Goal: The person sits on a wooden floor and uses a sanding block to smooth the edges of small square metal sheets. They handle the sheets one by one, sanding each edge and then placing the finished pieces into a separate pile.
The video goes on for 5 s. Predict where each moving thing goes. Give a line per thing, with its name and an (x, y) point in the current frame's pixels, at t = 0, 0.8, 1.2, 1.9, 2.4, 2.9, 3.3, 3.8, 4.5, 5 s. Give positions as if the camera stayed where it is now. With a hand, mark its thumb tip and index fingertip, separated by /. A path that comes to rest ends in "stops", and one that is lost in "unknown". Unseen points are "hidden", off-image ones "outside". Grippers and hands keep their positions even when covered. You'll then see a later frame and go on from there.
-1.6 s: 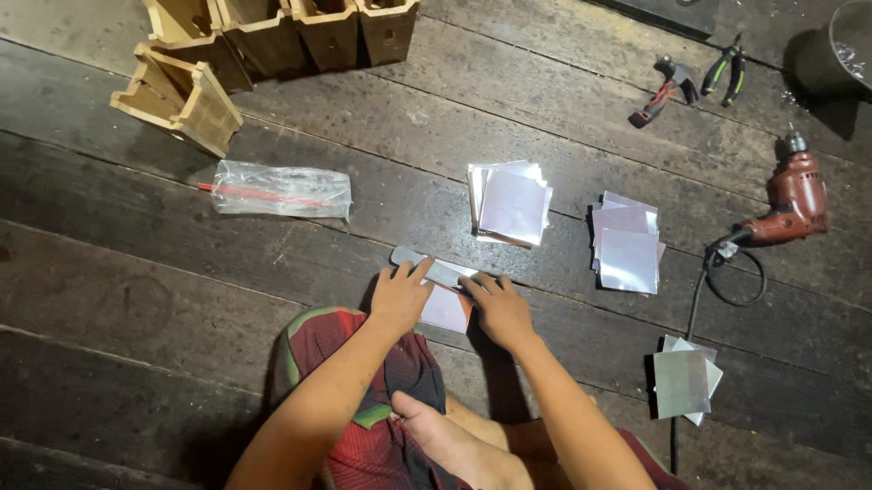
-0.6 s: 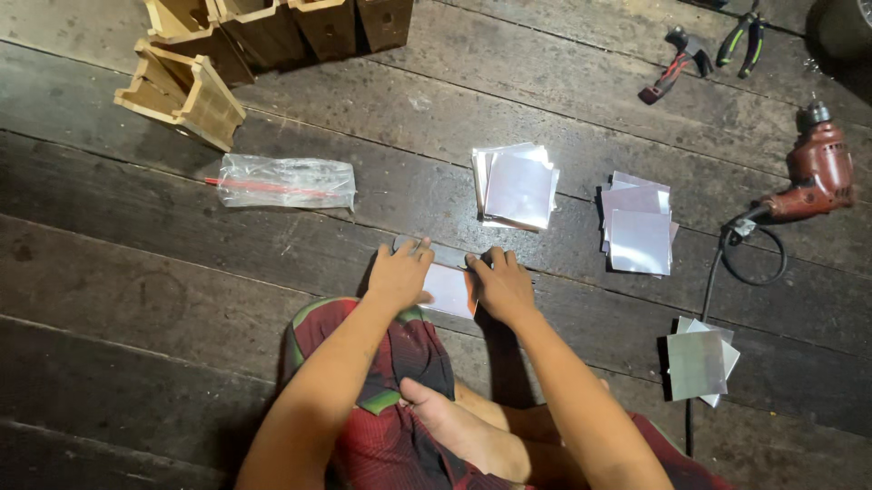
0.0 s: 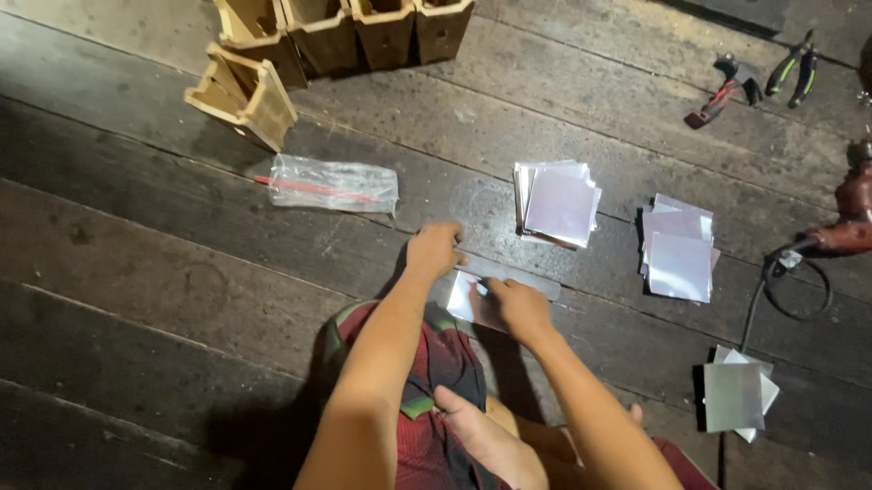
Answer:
flat steel ruler: (499, 275) (499, 274) (498, 273) (503, 275) (545, 289) (602, 310) (577, 295) (568, 292) (507, 276) (503, 272)
blue pen-like tool: (484, 283) hidden hidden (544, 299) (574, 305) (622, 346) (599, 329) (592, 325) (538, 281) (531, 280)
square metal sheet: (477, 294) (468, 293) (482, 295) (484, 295) (486, 296) (494, 314) (498, 301) stops
left hand: (461, 257)/(459, 242) (463, 258)/(458, 243) (463, 259)/(459, 243) (464, 259)/(460, 240) (474, 278)/(470, 242) (495, 320)/(488, 268) (468, 288)/(479, 269) (495, 333)/(500, 287) (487, 327)/(489, 294) (489, 329)/(490, 294)
right hand: (506, 295)/(489, 289) (486, 283)/(473, 284) (521, 301)/(516, 296) (549, 306)/(553, 301) (564, 333)/(579, 318) (595, 358)/(614, 345) (575, 342)/(593, 328) (569, 337)/(588, 322) (538, 301)/(528, 280) (532, 295)/(525, 276)

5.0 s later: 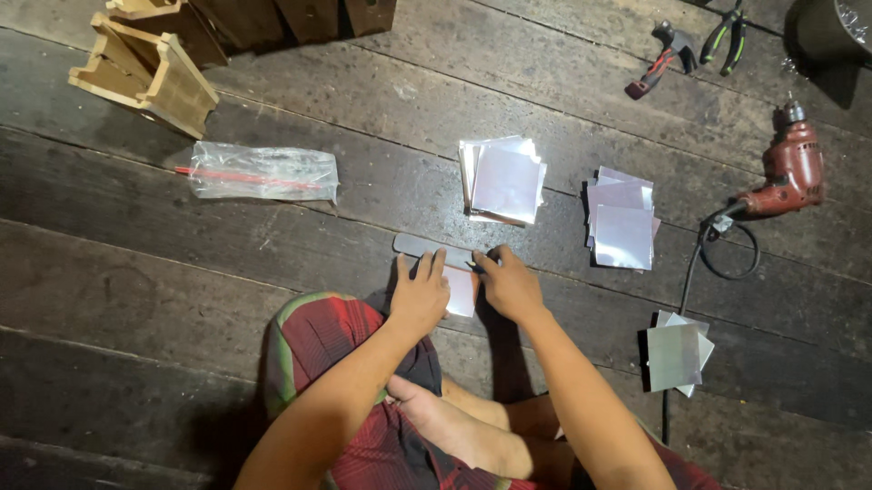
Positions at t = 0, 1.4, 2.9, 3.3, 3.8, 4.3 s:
flat steel ruler: (454, 256) (464, 264) (461, 260) (448, 259) (558, 295) (557, 295)
blue pen-like tool: (481, 263) (442, 267) hidden (482, 263) (579, 316) (577, 318)
square metal sheet: (446, 282) (441, 282) (443, 283) (443, 286) (448, 283) (457, 296)
left hand: (442, 315)/(441, 279) (426, 253)/(413, 229) (418, 248)/(414, 226) (421, 254)/(414, 231) (449, 314)/(452, 263) (455, 328)/(456, 277)
right hand: (483, 278)/(475, 259) (453, 280)/(439, 268) (485, 288)/(484, 281) (471, 278)/(485, 247) (556, 324)/(569, 315) (553, 325)/(567, 313)

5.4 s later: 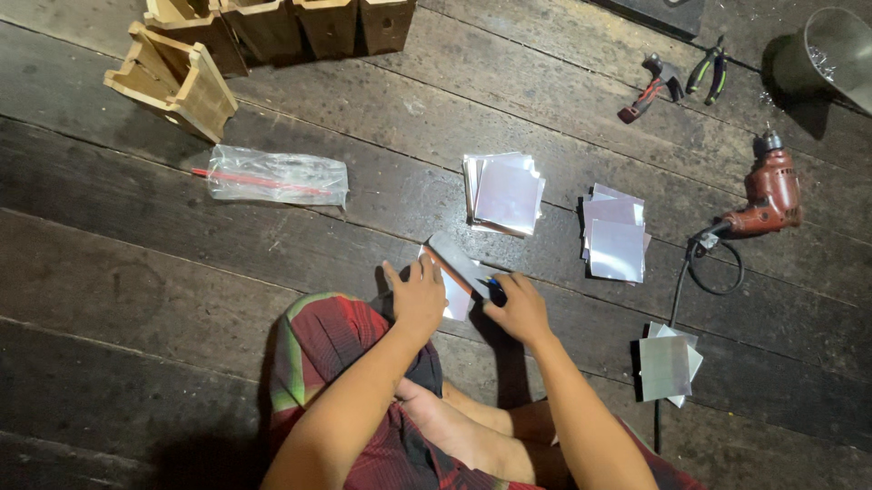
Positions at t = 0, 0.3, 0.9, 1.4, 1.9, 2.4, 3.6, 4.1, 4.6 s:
flat steel ruler: (470, 275) (460, 267) (448, 272) (449, 261) stops
blue pen-like tool: (492, 286) (486, 266) hidden hidden hidden hidden hidden (422, 262) (503, 291)
left hand: (444, 302)/(435, 267) (436, 292)/(433, 277) (438, 298)/(428, 263) (432, 284)/(429, 258) (422, 252)/(421, 237) (417, 250)/(416, 240) (413, 244)/(412, 231) (403, 228)/(409, 227) (402, 229)/(409, 229)
right hand: (483, 304)/(493, 278) (479, 290)/(473, 266) (466, 290)/(459, 273) (470, 280)/(464, 263) (454, 285)/(452, 262) (444, 272)/(433, 274) (501, 302)/(499, 294) (425, 274)/(429, 270) (508, 298)/(508, 297)

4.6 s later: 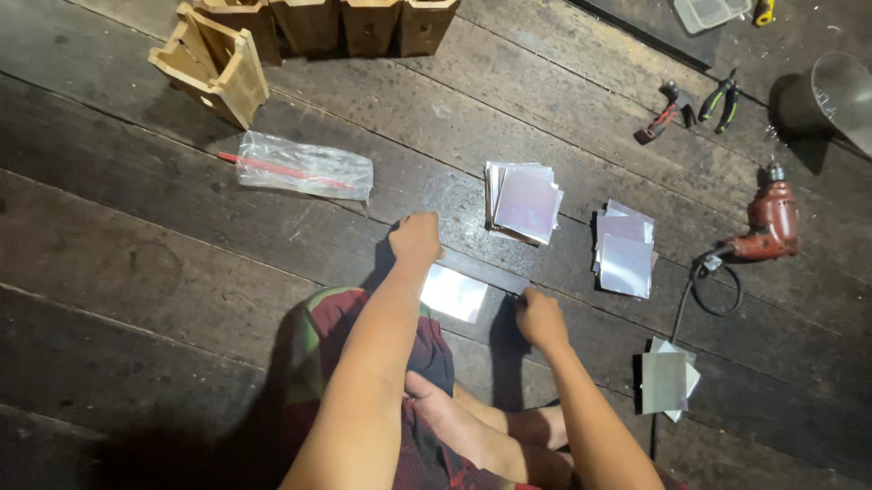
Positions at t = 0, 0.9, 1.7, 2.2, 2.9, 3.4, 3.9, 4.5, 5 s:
flat steel ruler: (477, 269) (480, 276) (571, 311) (552, 307) (495, 286) (480, 276) (471, 279) (477, 269) (467, 267)
blue pen-like tool: (519, 299) hidden (576, 338) (559, 332) hidden hidden hidden hidden hidden
left hand: (429, 232)/(434, 232) (449, 321)/(464, 262) (475, 313)/(460, 272) (453, 322)/(441, 265) (462, 308)/(440, 275) (467, 306)/(440, 267) (469, 306)/(447, 267) (467, 295)/(455, 266) (445, 257)/(441, 248)
right hand: (523, 307)/(523, 305) (511, 302)/(508, 270) (557, 346)/(567, 331) (541, 341)/(550, 325) (511, 319)/(509, 286) (495, 298)/(484, 277) (492, 300)/(479, 284) (488, 288)/(484, 274) (487, 293)/(483, 274)

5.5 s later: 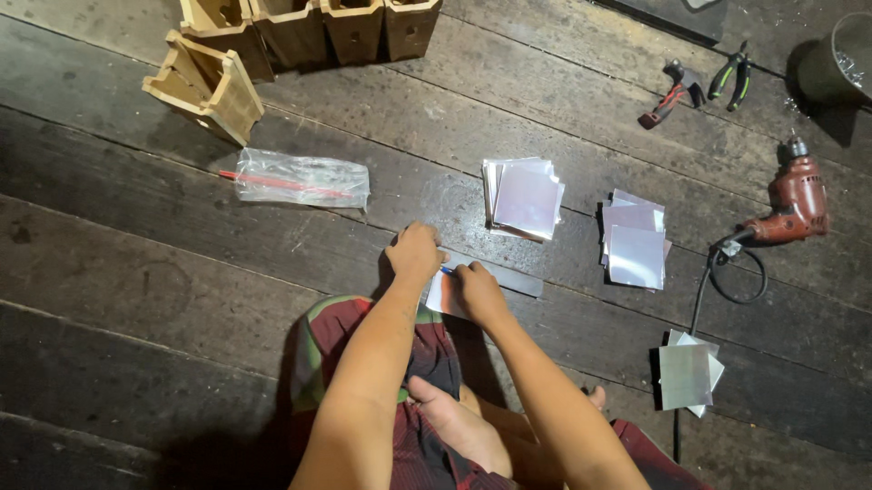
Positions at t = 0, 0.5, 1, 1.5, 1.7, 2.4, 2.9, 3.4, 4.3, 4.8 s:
flat steel ruler: (489, 274) (488, 273) (487, 271) (477, 269) (501, 273) (547, 283) (551, 299) (551, 299) (577, 291) (513, 274)
blue pen-like tool: (450, 269) (463, 274) (473, 278) (517, 283) (537, 285) (554, 327) (724, 412) (675, 381) (587, 326) (539, 299)
square metal sheet: (455, 287) (456, 288) (458, 287) (462, 292) (467, 294) (516, 311) (697, 372) (692, 384) stops
square metal sheet: (526, 201) (526, 201) (526, 201) (526, 201) (526, 201) (526, 201) (526, 201) (524, 201) (466, 283) (471, 294)
left hand: (442, 254)/(438, 242) (442, 253)/(438, 245) (441, 253)/(437, 244) (447, 257)/(441, 233) (466, 285)/(430, 243) (500, 309)/(486, 269) (577, 305)/(568, 272) (525, 222)/(489, 193) (443, 289)/(438, 255) (472, 327)/(463, 282)
right hand: (465, 282)/(457, 278) (475, 284)/(470, 283) (478, 288)/(480, 284) (504, 293)/(512, 267) (530, 301)/(542, 284) (544, 328)/(564, 306) (703, 388)/(724, 397) (620, 363)/(645, 359) (571, 337)/(581, 330) (524, 314)/(539, 293)

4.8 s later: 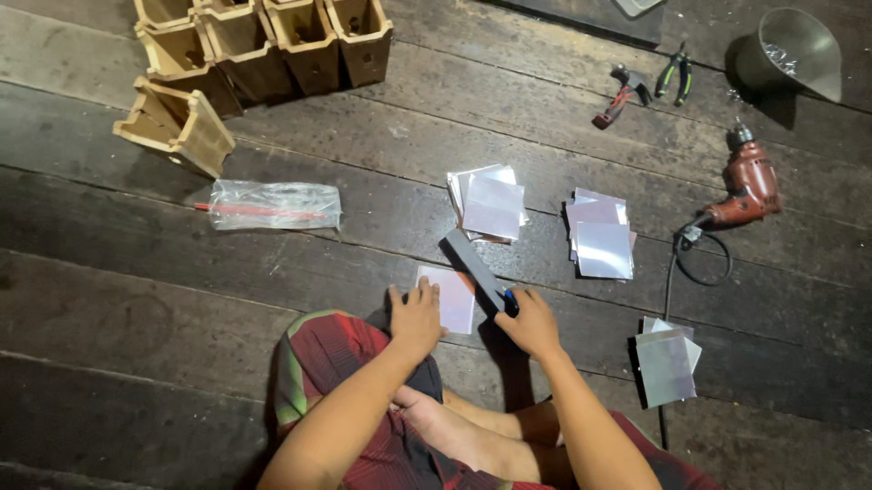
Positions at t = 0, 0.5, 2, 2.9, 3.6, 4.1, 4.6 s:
flat steel ruler: (482, 276) (462, 283) (456, 279) (456, 279) (453, 279) (488, 301) (524, 299)
blue pen-like tool: (510, 298) (493, 301) (428, 283) hidden (491, 299) (517, 306) (547, 319)
square metal sheet: (444, 299) (443, 296) (435, 298) (435, 299) (439, 299) (446, 302) (448, 324)
left hand: (447, 331)/(435, 288) (436, 319)/(428, 283) (417, 270)/(407, 251) (412, 265)/(408, 250) (422, 277)/(407, 254) (424, 319)/(430, 261) (436, 348)/(447, 299)
right hand: (497, 314)/(510, 293) (491, 317)/(494, 293) (445, 288)/(433, 286) (440, 286)/(431, 285) (492, 302)/(489, 295) (509, 321)/(521, 304) (532, 326)/(551, 317)

